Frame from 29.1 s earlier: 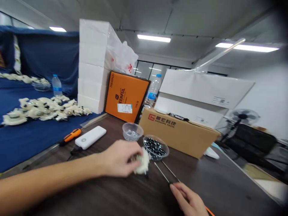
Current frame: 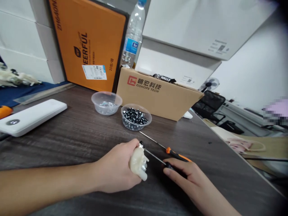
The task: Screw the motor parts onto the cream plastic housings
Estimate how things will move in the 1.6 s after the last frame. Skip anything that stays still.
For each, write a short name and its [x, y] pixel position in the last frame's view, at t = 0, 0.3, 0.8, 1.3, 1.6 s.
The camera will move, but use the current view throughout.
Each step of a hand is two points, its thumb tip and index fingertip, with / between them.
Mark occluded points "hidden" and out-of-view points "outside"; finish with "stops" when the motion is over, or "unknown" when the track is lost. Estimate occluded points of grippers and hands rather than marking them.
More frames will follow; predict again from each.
right hand: [162, 165]/[160, 171] [164, 168]/[166, 179] [163, 169]/[164, 179] stops

